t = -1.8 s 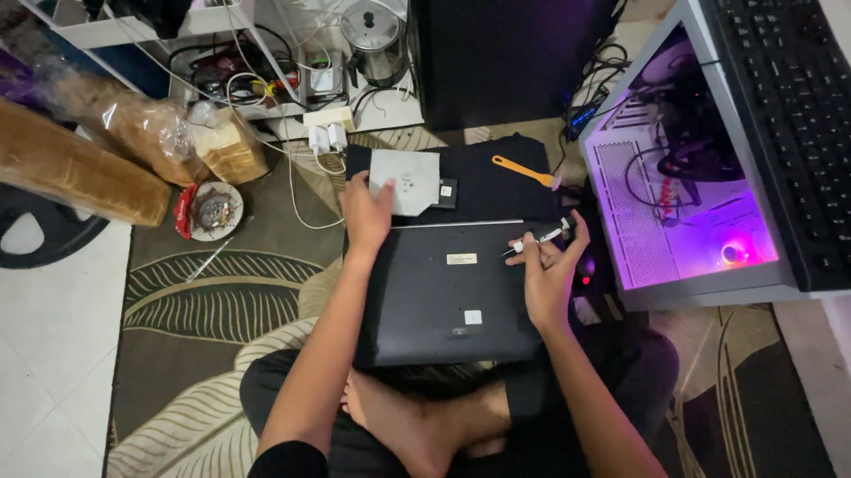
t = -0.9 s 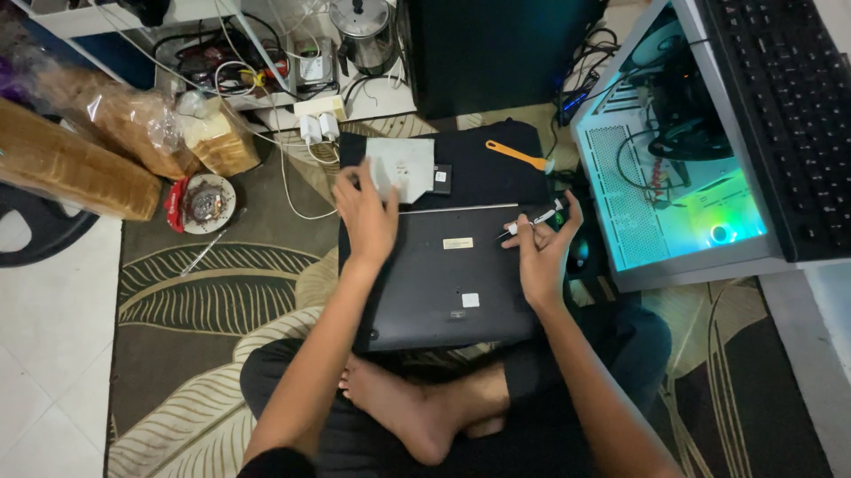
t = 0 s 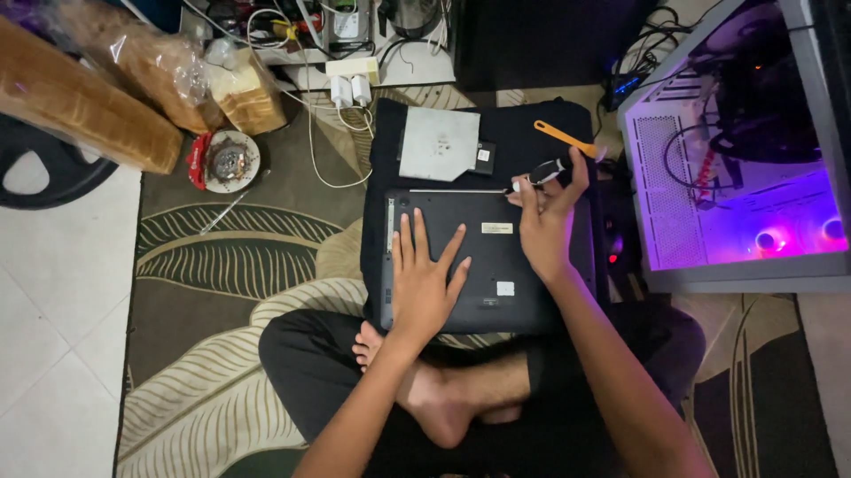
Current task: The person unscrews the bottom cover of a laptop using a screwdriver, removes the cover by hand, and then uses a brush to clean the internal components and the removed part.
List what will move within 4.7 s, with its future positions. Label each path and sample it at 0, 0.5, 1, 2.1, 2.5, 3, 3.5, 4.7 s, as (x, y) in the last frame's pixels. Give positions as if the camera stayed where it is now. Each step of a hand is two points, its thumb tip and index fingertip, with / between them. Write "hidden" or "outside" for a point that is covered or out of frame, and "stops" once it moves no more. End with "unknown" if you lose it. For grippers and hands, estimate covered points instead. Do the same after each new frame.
small black and silver screwdriver: (539, 177) (531, 181) (533, 177) (532, 174) (579, 175) (624, 184) (605, 173) (629, 268)
left hand: (469, 260)/(461, 224) (468, 257)/(465, 226) (468, 255)/(464, 224) (468, 257)/(463, 225) (484, 267)/(472, 227) stops
right hand: (527, 181)/(579, 151) (523, 187)/(567, 156) (516, 189)/(560, 151) (515, 189)/(561, 147) (559, 182)/(627, 153) (601, 189)/(665, 163) (585, 187)/(623, 147) (607, 278)/(666, 248)

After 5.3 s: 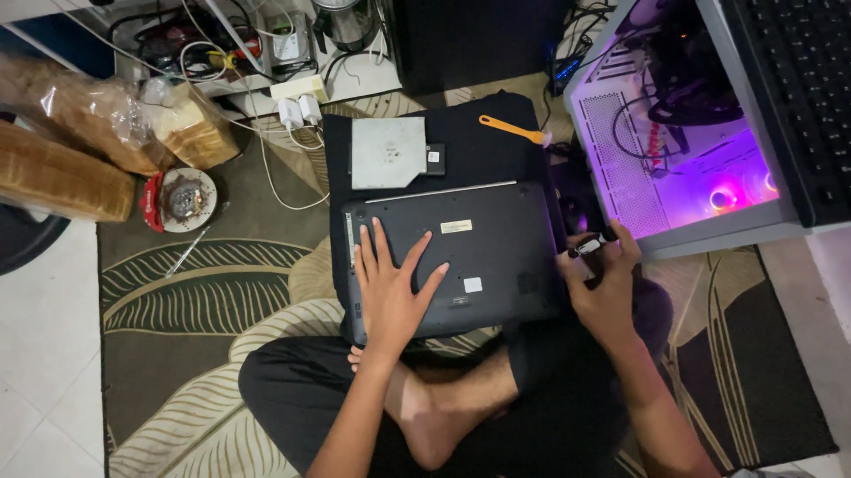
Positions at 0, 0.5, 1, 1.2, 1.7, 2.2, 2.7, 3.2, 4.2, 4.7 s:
small black and silver screwdriver: (588, 246) (583, 249) (603, 279) (601, 294) (586, 294) (587, 296) (588, 301) (530, 307) (524, 301) (485, 267)
right hand: (558, 259)/(613, 220) (559, 259)/(609, 222) (581, 286)/(641, 254) (579, 300)/(633, 270) (568, 304)/(613, 276) (570, 306)/(611, 276) (566, 306)/(618, 281) (513, 313)/(551, 287) (515, 315)/(533, 290) (475, 276)/(503, 245)

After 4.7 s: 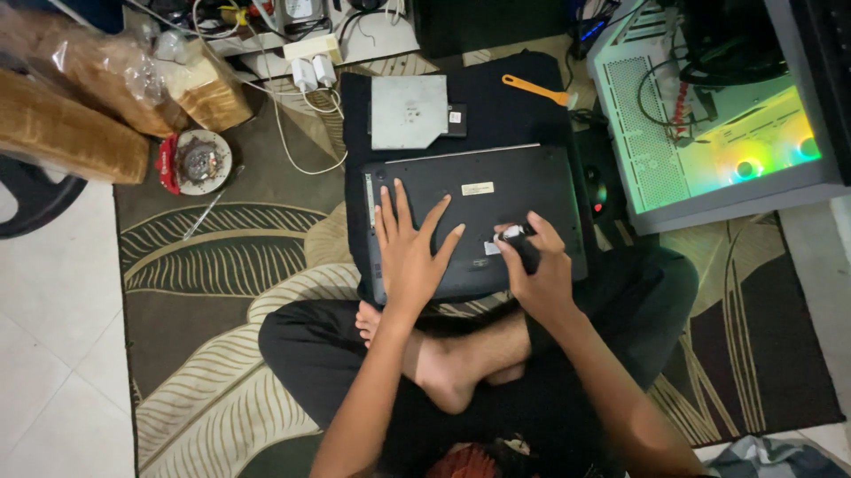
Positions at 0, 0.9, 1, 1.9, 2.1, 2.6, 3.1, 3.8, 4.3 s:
small black and silver screwdriver: (512, 232) (484, 233) (483, 239) (474, 274) (466, 282) (457, 287) (455, 288) (389, 291) (367, 304)
left hand: (462, 228)/(447, 198) (461, 230)/(445, 200) (461, 230)/(445, 200) (459, 231)/(445, 201) (460, 231)/(446, 201) (411, 216)/(411, 186) (402, 215)/(405, 186) (400, 215)/(403, 186) (378, 213)/(383, 188)
right hand: (501, 242)/(532, 209) (481, 244)/(486, 212) (476, 248)/(481, 214) (466, 287)/(483, 255) (463, 293)/(467, 266) (451, 297)/(451, 280) (453, 296)/(453, 275) (385, 302)/(391, 276) (367, 316)/(353, 303)

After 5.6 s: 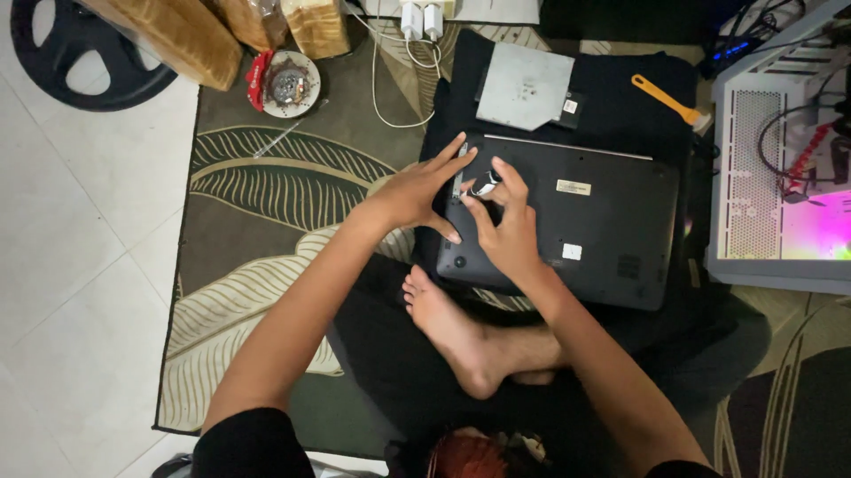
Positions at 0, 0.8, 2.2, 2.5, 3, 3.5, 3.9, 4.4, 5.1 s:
small black and silver screwdriver: (483, 185) (457, 196) (504, 124) (485, 114) (473, 115) (481, 114) (482, 115) (481, 113) (499, 110)
left hand: (453, 244)/(478, 153) (456, 240)/(473, 163) (452, 244)/(468, 164) stops
right hand: (472, 200)/(504, 161) (449, 203)/(453, 178) (491, 138)/(529, 95) (473, 126)/(498, 81) (463, 127)/(477, 88) (466, 128)/(490, 85) (464, 128)/(491, 87) (471, 125)/(493, 81) (474, 125)/(517, 90)

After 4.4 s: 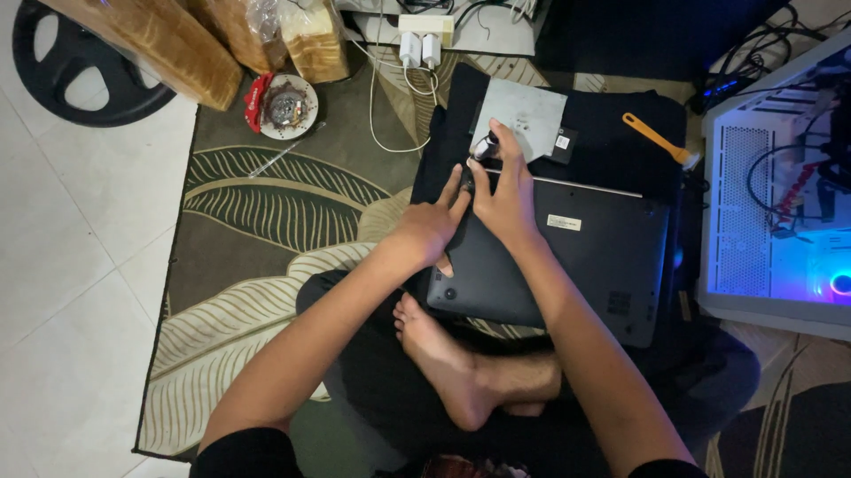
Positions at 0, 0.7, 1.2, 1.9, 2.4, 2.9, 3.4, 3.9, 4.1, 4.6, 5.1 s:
small black and silver screwdriver: (483, 149) (500, 145) (548, 156) (508, 164) stops
left hand: (442, 269)/(464, 194) (445, 272)/(465, 194) (442, 269)/(487, 192) stops
right hand: (472, 159)/(496, 119) (475, 158)/(518, 126) (526, 167)/(586, 124) (497, 178)/(516, 141) (500, 179)/(517, 141) (492, 179)/(515, 141) (495, 176)/(513, 142) (496, 176)/(516, 139) (491, 180)/(512, 143) (493, 175)/(518, 137) (496, 177)/(513, 141)

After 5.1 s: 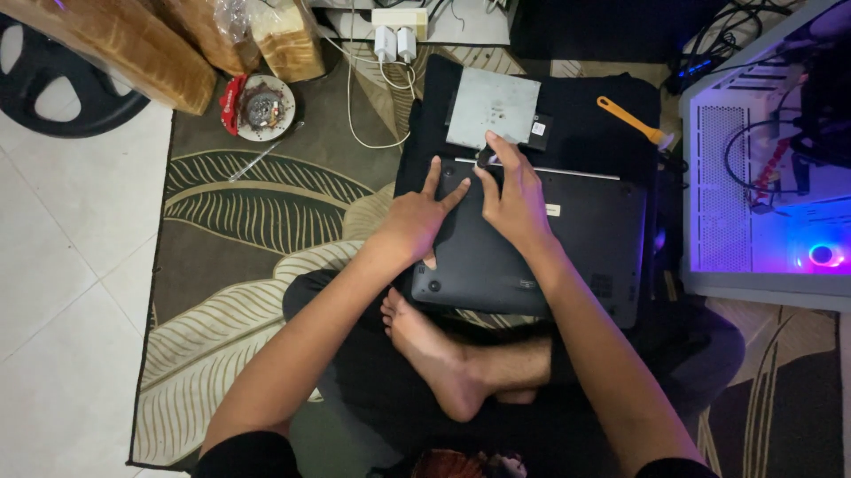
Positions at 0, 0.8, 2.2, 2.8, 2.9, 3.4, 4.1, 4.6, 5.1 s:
small black and silver screwdriver: (485, 155) (483, 157) (611, 146) (588, 151) (585, 151) (578, 158) (578, 168) (578, 175) (578, 175)
black laptop bottom cover: (531, 242) (531, 242) (531, 242) (531, 242) (534, 239) (526, 242) (550, 244) (239, 170) (354, 151)
left hand: (422, 259)/(463, 183) (423, 265)/(461, 183) (427, 265)/(471, 182) (436, 271)/(469, 185) (448, 262)/(463, 186) (453, 218)/(433, 219) (456, 221)/(444, 210) (267, 299)/(233, 271) (358, 235)/(350, 223)
right hand: (474, 167)/(487, 130) (463, 170)/(488, 127) (606, 149)/(625, 114) (600, 156)/(591, 138) (602, 158)/(590, 142) (603, 160)/(587, 148) (747, 175)/(732, 161) (676, 344)/(667, 329) (651, 326)/(651, 320)

